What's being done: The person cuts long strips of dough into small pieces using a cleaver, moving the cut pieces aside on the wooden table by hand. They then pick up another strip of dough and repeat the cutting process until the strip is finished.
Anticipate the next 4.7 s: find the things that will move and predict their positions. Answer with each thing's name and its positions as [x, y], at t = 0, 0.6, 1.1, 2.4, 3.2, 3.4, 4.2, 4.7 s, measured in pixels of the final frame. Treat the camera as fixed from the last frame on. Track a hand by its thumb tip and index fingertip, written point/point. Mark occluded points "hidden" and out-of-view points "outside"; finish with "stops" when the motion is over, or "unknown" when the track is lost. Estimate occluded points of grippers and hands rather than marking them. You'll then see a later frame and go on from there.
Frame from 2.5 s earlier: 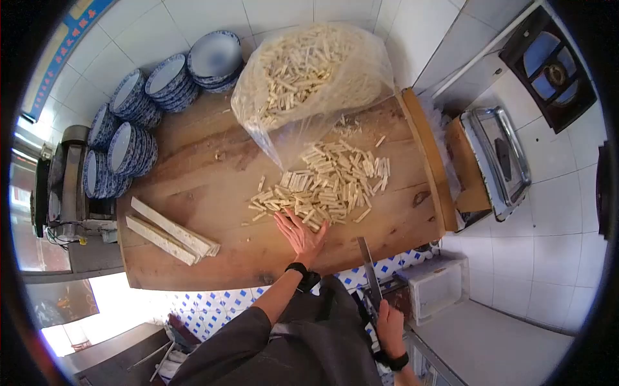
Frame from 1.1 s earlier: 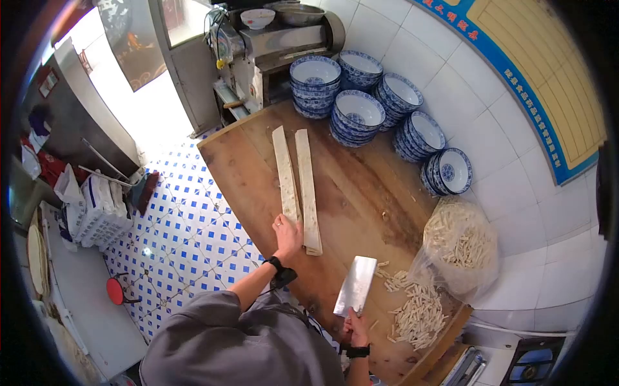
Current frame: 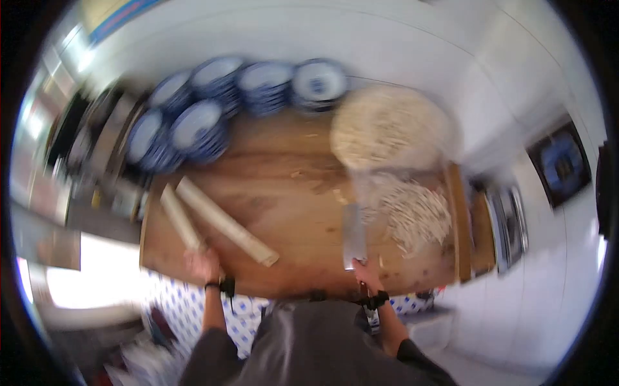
steel cleaver: [354, 237] [357, 238] [349, 240] [349, 235] [327, 225] [327, 227] [302, 225] [308, 224]
long flat dough strip: [226, 224] [227, 223] [272, 241] [281, 245] [289, 262] [288, 261] [285, 266] [283, 270]
long flat dough strip: [182, 222] [193, 234] stops
left hand: [208, 250]/[190, 250] [259, 259]/[267, 244] [328, 254]/[326, 234] [226, 256]/[224, 243] [280, 312]/[260, 311] [270, 308]/[259, 312] [271, 285]/[263, 283] [304, 248]/[294, 236]
right hand: [353, 258]/[356, 267] [356, 263]/[356, 270] [349, 265]/[352, 271] [350, 262]/[353, 271] [336, 238]/[344, 244] [336, 240]/[343, 245] [324, 249]/[330, 251] [325, 244]/[334, 248]

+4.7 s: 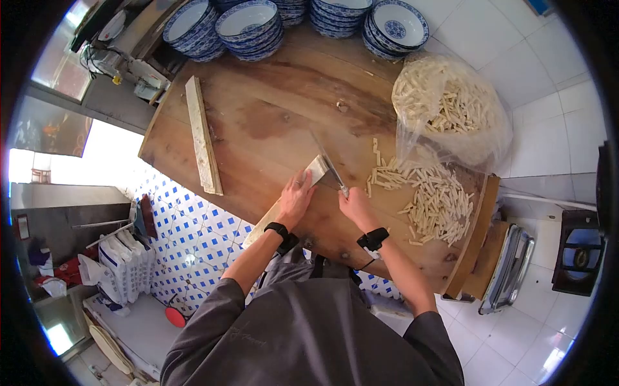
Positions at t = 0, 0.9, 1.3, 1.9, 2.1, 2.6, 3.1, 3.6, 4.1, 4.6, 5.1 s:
steel cleaver: [330, 164] [316, 180] [313, 181] [316, 192] [316, 194] [317, 195] [311, 182] [286, 154] [321, 192] [298, 156] [325, 185]
left hand: [316, 187]/[310, 170] [308, 185]/[303, 179] [303, 177]/[298, 178] [303, 182]/[296, 173] [302, 183]/[297, 176] [302, 182]/[297, 179] [302, 185]/[299, 183] [303, 187]/[296, 188] [302, 178]/[297, 182] stops
right hand: [339, 193]/[347, 200] [328, 204]/[338, 213] [329, 210]/[339, 227] [330, 221]/[342, 231] [329, 224]/[341, 233] [329, 223]/[342, 248] [321, 206]/[335, 231] [296, 177]/[311, 192] [337, 216]/[347, 235] [307, 187]/[322, 198] [335, 214]/[344, 232]

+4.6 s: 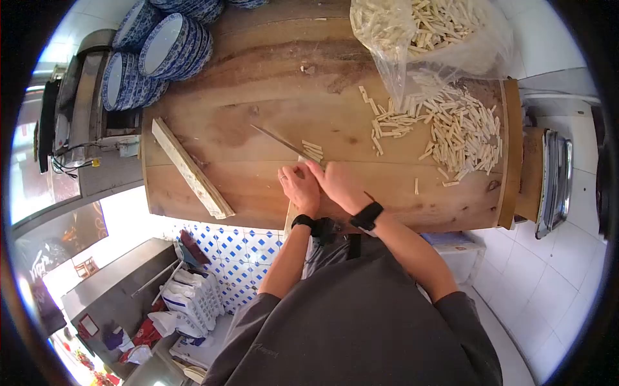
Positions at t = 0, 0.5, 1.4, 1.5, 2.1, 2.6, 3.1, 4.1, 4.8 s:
steel cleaver: [282, 144] [323, 164] [312, 178] [307, 169] [277, 143] [308, 176] [308, 174] [282, 148] [318, 166]
right hand: [305, 173]/[328, 175] [344, 193]/[364, 205] [332, 205]/[358, 225] [326, 197]/[351, 216] [295, 163]/[320, 180] [328, 203]/[351, 216] [329, 200]/[354, 220] [299, 175]/[322, 186] [340, 196]/[351, 197]

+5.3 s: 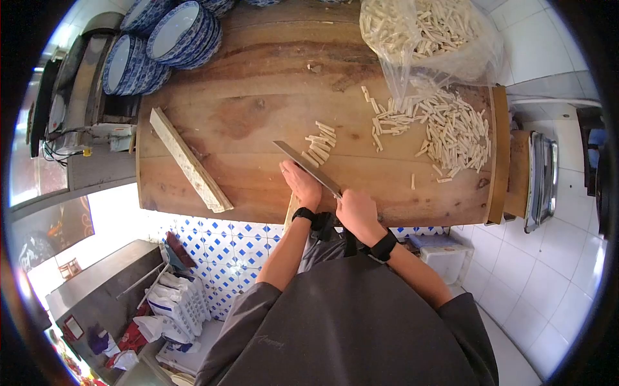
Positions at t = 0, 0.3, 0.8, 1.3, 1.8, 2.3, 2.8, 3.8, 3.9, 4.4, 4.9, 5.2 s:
steel cleaver: [309, 168] [311, 169] [306, 164] [284, 152] [313, 164] [286, 139] [349, 136] [319, 146] [317, 145] [313, 145] [284, 161] [273, 159]
long flat dough strip: [295, 201] [295, 201] [291, 203] [290, 203] [293, 203] [293, 207] [293, 203] [257, 192] [257, 192] stops
left hand: [301, 163]/[296, 163] [303, 164]/[298, 163] [306, 171]/[299, 169] [307, 174]/[300, 171] [302, 165]/[299, 169] [304, 163]/[299, 168] [312, 176]/[294, 167] [274, 158]/[256, 147] [274, 158]/[256, 147] [274, 157]/[256, 148] [268, 158]/[254, 149] [266, 158]/[258, 152]
right hand: [338, 200]/[346, 204] [341, 201]/[349, 204] [340, 196]/[344, 197] [316, 176]/[321, 178] [342, 192]/[346, 190] [316, 168]/[322, 169] [373, 167]/[381, 175] [335, 187]/[351, 196] [335, 185]/[351, 194] [335, 184]/[346, 190] [310, 190]/[322, 193] [311, 192]/[322, 194]

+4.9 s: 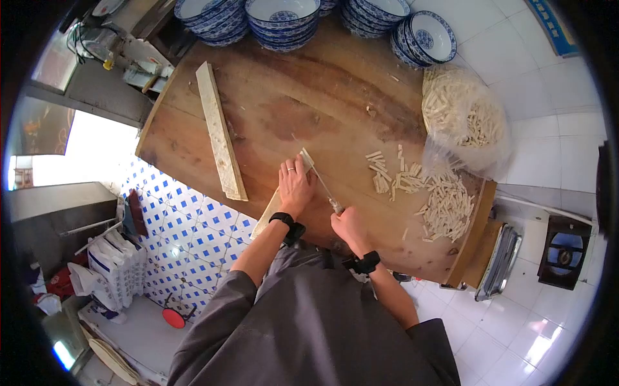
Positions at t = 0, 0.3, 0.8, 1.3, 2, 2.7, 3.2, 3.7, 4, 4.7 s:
steel cleaver: [319, 179] [310, 172] [313, 173] [307, 165] [287, 129] [348, 163] [320, 171] [319, 173] [319, 174] [319, 168]
left hand: [308, 170]/[299, 156] [304, 168]/[299, 160] [305, 165]/[302, 164] [302, 167]/[300, 163] [306, 164]/[301, 161] [312, 166]/[310, 163] [311, 165]/[308, 164] stops
right hand: [334, 213]/[341, 219] [335, 214]/[341, 220] [338, 214]/[344, 218] [337, 205]/[342, 208] [309, 167]/[317, 171] [357, 193]/[361, 203] [333, 205]/[338, 216] [331, 205]/[335, 216] [335, 202]/[331, 214] [337, 196]/[340, 223]

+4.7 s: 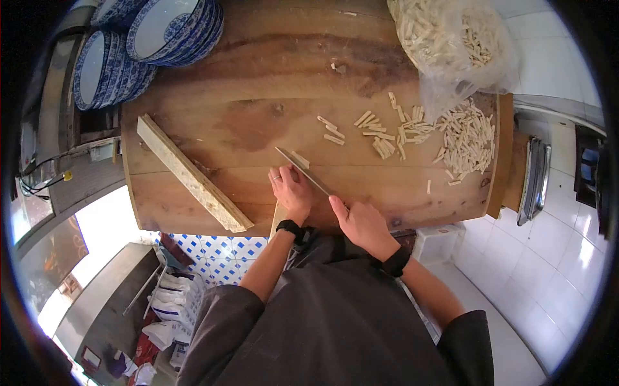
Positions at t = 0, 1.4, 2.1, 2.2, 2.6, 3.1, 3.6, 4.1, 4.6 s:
steel cleaver: [304, 172] [311, 184] [299, 168] [294, 165] [267, 147] [296, 173] [300, 176] [276, 155] [288, 143]
right hand: [335, 199]/[351, 218] [334, 213]/[353, 229] [328, 194]/[351, 220] [323, 190]/[346, 215] [287, 169]/[310, 189] [328, 204]/[344, 221] [331, 204]/[352, 226] [304, 184]/[327, 204] [315, 174]/[332, 194]

